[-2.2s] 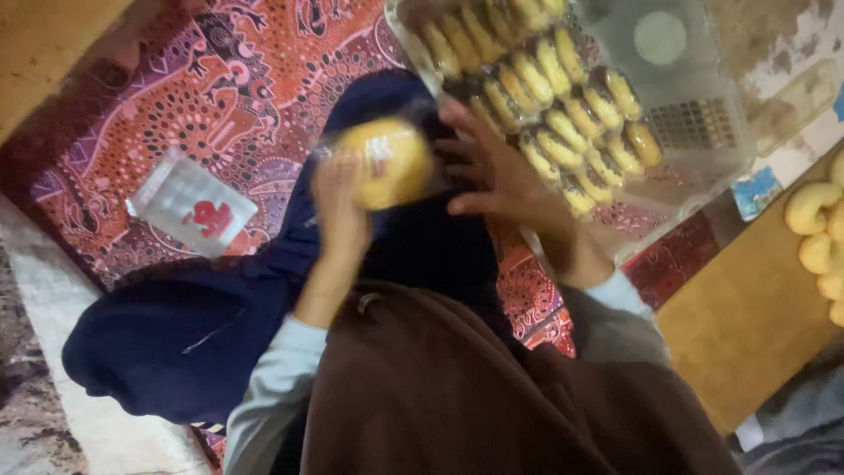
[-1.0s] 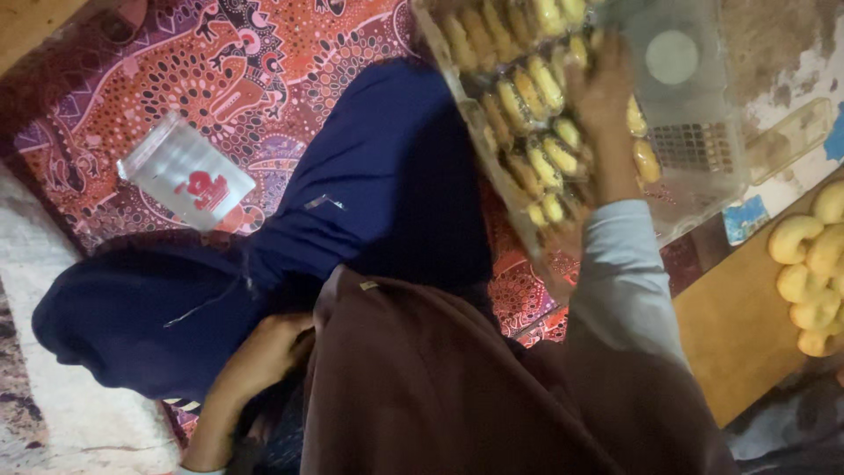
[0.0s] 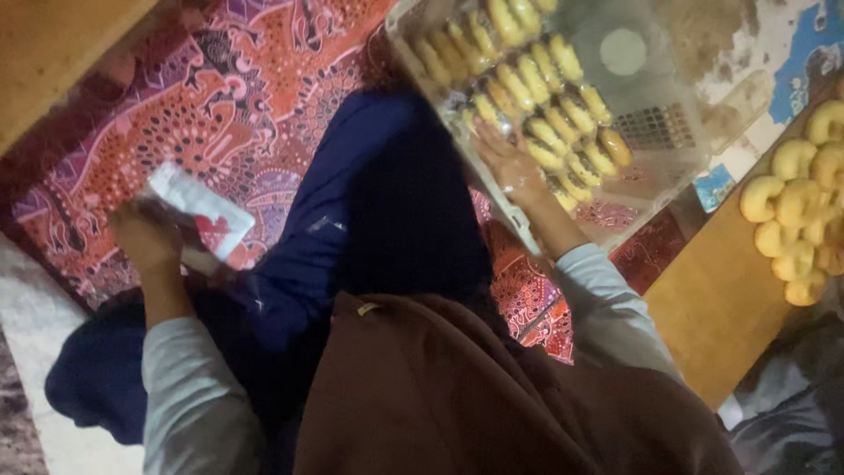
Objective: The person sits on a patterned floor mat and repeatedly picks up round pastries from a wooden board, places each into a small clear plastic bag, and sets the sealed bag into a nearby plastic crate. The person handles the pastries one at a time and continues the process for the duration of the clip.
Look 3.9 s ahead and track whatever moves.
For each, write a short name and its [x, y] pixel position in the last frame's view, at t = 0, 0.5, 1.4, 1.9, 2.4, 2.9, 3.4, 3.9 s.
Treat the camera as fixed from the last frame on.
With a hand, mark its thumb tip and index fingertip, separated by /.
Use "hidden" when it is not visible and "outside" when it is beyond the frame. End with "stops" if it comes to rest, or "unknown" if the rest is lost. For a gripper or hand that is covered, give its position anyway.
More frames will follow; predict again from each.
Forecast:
chocolate and cheese doughnut: hidden hidden outside outside outside [39, 48] outside [100, 419]
clear plastic bag with red logo: hidden [182, 242] [36, 259] outside outside outside outside [104, 398]
left hand: [157, 206]/[152, 208] [152, 227]/[147, 232] [15, 245]/outside outside outside outside [30, 211]/outside [74, 422]/[91, 396]
right hand: [489, 159]/[472, 135] [478, 126]/[492, 85] [24, 242]/outside outside outside [68, 115]/outside [15, 184]/outside [87, 404]/[106, 379]

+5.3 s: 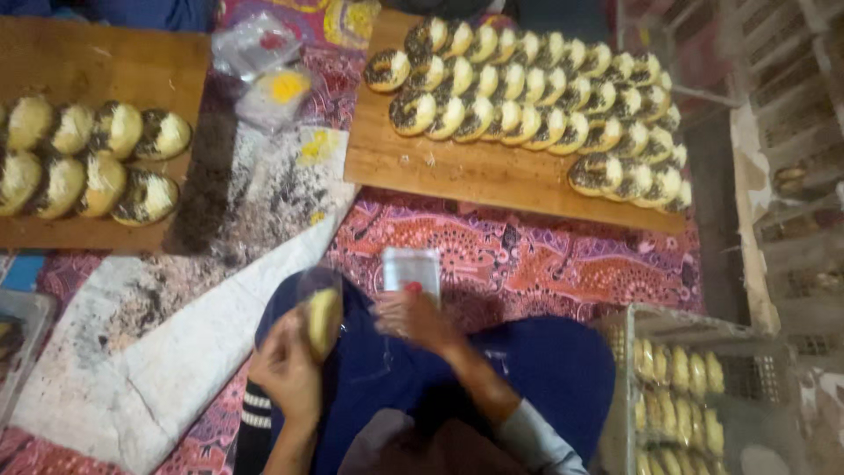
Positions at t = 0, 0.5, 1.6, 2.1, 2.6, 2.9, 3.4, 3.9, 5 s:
chocolate and cheese doughnut: [322, 321] [333, 324] [475, 255] [460, 274] stops
chocolate and cheese doughnut: [413, 112] [413, 112] [413, 112] [413, 112] [413, 112] [413, 112] [413, 112] [392, 120] [363, 204]
clear plastic bag with red logo: [322, 311] [333, 320] [473, 252] [460, 274] stops
clear plastic bag with red logo: hidden hidden [402, 266] [403, 229] [413, 203] [394, 212] [380, 163] [338, 202] [348, 196]
left hand: [307, 315]/[309, 302] [292, 307]/[298, 302] [396, 259]/[398, 247] [382, 218]/[380, 204] [415, 244]/[416, 232] [414, 251]/[415, 241] [308, 179]/[311, 171] [305, 177]/[310, 169] [305, 191]/[335, 170]
right hand: [370, 329]/[365, 281] [343, 291]/[333, 292] [435, 236]/[435, 230] [418, 233]/[424, 217] [407, 235]/[406, 213] [397, 229]/[398, 199] [382, 185]/[363, 165] [393, 146]/[412, 91] [358, 227]/[386, 190]

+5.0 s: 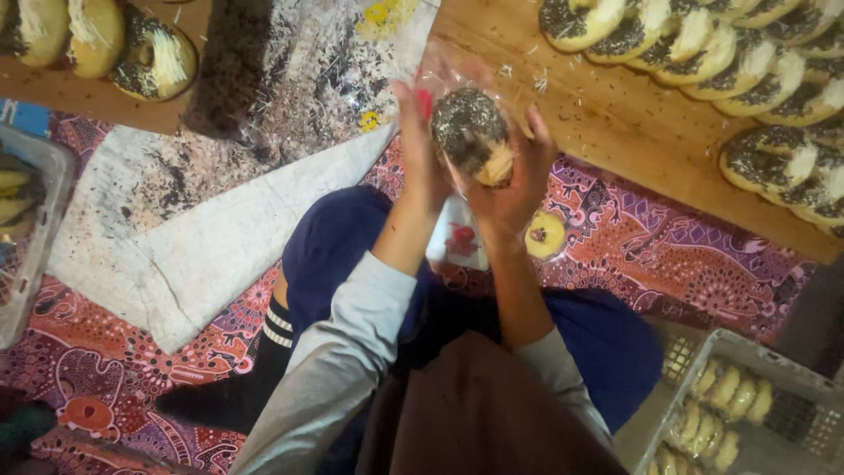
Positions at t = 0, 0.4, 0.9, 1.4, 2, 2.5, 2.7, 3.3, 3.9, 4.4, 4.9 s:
chocolate and cheese doughnut: [472, 135] [455, 148] [510, 154] [509, 183] [374, 297] [333, 310] [345, 308] [376, 302] [378, 277] [384, 270] [372, 257]
clear plastic bag with red logo: [451, 106] [443, 128] [492, 143] [500, 154] [378, 266] [348, 278] [356, 279] [384, 283] [380, 264] [384, 259] [372, 253]
left hand: [394, 83]/[441, 53] [377, 85]/[448, 92] [496, 187]/[437, 139] [491, 227]/[498, 219] [346, 245]/[363, 245] [309, 243]/[336, 244] [331, 244]/[346, 241] [369, 250]/[377, 241] [301, 240]/[350, 227] [347, 241]/[353, 236] [334, 264]/[342, 283]
right hand: [453, 158]/[510, 114] [447, 176]/[476, 113] [496, 161]/[524, 117] [474, 177]/[514, 134] [396, 269]/[413, 266] [348, 274]/[348, 264] [354, 274]/[350, 267] [379, 245]/[356, 222] [397, 261]/[384, 234] [411, 212]/[400, 217] [411, 256]/[420, 264]

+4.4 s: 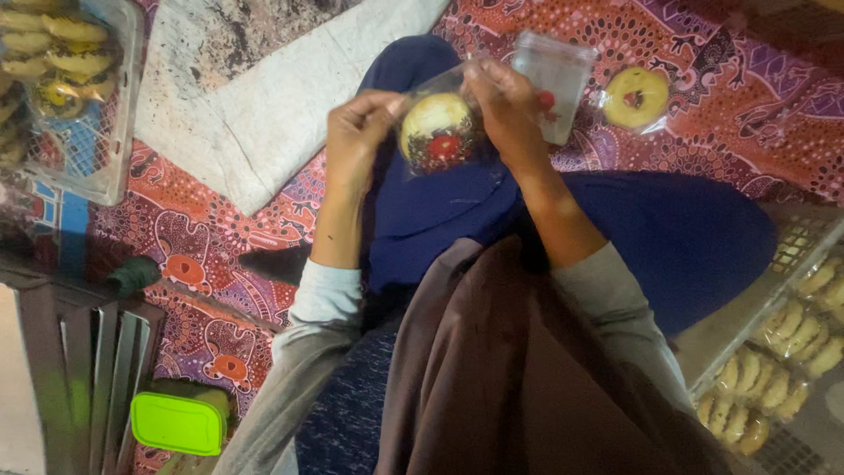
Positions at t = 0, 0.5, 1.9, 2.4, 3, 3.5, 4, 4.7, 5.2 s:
chocolate and cheese doughnut: [636, 98] [636, 98] [615, 110] [736, 251] hidden hidden hidden hidden hidden
chocolate and cheese doughnut: [439, 132] [425, 126] [624, 79] [736, 236] [802, 358] [829, 350] stops
clear plastic bag with red logo: [636, 98] [636, 98] [620, 118] [736, 251] hidden hidden hidden hidden hidden
clear plastic bag with red logo: [439, 127] [425, 126] [623, 82] [736, 236] [802, 358] [829, 350] stops
clear plastic bag with red logo: hidden hidden hidden hidden [558, 119] [631, 106] [621, 145] [604, 93] [563, 3]
left hand: [398, 98]/[405, 94] [383, 132]/[391, 155] [620, 76]/[628, 70] [698, 238]/[756, 247] [550, 128]/[549, 88] [615, 108]/[611, 99] [600, 127]/[597, 120] [594, 45]/[599, 16] outside
right hand: [475, 66]/[461, 77] [469, 130]/[480, 142] [736, 73]/[716, 65] [799, 255]/[760, 218] outside [643, 104]/[649, 91] [658, 130]/[661, 115] [694, 110]/[720, 83] [620, 13]/outside

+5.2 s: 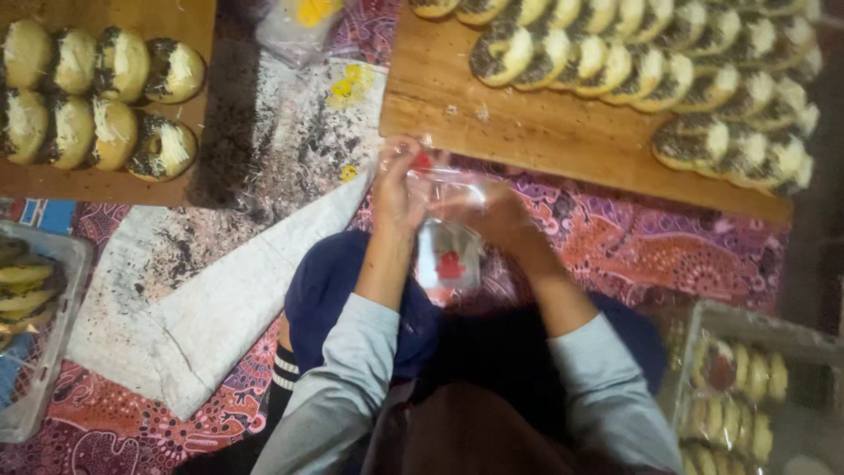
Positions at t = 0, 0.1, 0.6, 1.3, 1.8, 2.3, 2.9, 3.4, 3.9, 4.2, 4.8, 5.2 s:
chocolate and cheese doughnut: [501, 55] [501, 55] [461, 111] [389, 234] [325, 336] [335, 310] [345, 273] [482, 222] [488, 233] [492, 239] [499, 251] [499, 251]
clear plastic bag with red logo: [435, 178] [413, 162] [373, 141] [401, 214] [346, 312] [354, 297] [348, 272] [483, 224] [488, 233] [492, 239] [499, 251] [499, 251]
clear plastic bag with red logo: hidden hidden hidden hidden hidden hidden hidden hidden [461, 234] [464, 216] [459, 166] [433, 133]
left hand: [413, 143]/[408, 129] [386, 139]/[372, 116] [334, 139]/[363, 126] [436, 293]/[424, 242] [324, 288]/[330, 278] [343, 303]/[345, 291] [314, 302]/[321, 307] [445, 246]/[436, 230] [459, 225]/[452, 209] [435, 186]/[423, 164] [450, 143]/[441, 124] [398, 114]/[405, 104]
right hand: [469, 179]/[466, 163] [488, 124]/[490, 128] [453, 157]/[482, 119] [421, 240]/[424, 197] [343, 303]/[338, 293] [387, 311]/[375, 277] [390, 261]/[392, 272] [483, 256]/[491, 250] [461, 219]/[464, 215] [493, 204]/[503, 184] [476, 166]/[476, 158] [535, 100]/[563, 48]

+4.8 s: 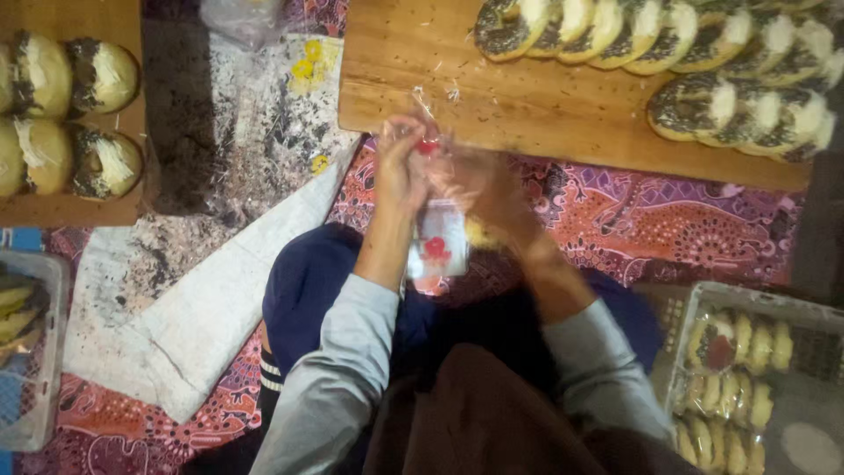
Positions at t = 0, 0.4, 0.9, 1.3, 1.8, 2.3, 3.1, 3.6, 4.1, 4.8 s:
chocolate and cheese doughnut: [510, 25] [518, 28] [419, 138] [420, 175] [305, 368] [308, 354] [314, 282] [428, 241] [473, 236] [463, 245]
clear plastic bag with red logo: [430, 148] [402, 111] [411, 123] [426, 166] [326, 331] [334, 322] [328, 265] [430, 236] [471, 234] [459, 239]
left hand: [417, 123]/[407, 101] [360, 93]/[368, 79] [352, 119]/[383, 85] [460, 247]/[417, 188] [296, 310]/[310, 301] [303, 317]/[308, 305] [287, 297]/[294, 301] [404, 269]/[402, 267] [466, 231]/[466, 209] [459, 237]/[455, 214]
right hand: [447, 147]/[448, 137] [514, 63]/outside [405, 170]/[448, 114] [426, 200]/[452, 141] [317, 344]/[325, 339] [372, 280]/[372, 270] [383, 245]/[394, 258] [449, 230]/[450, 235] [539, 228]/[531, 235] [509, 251]/[504, 251]

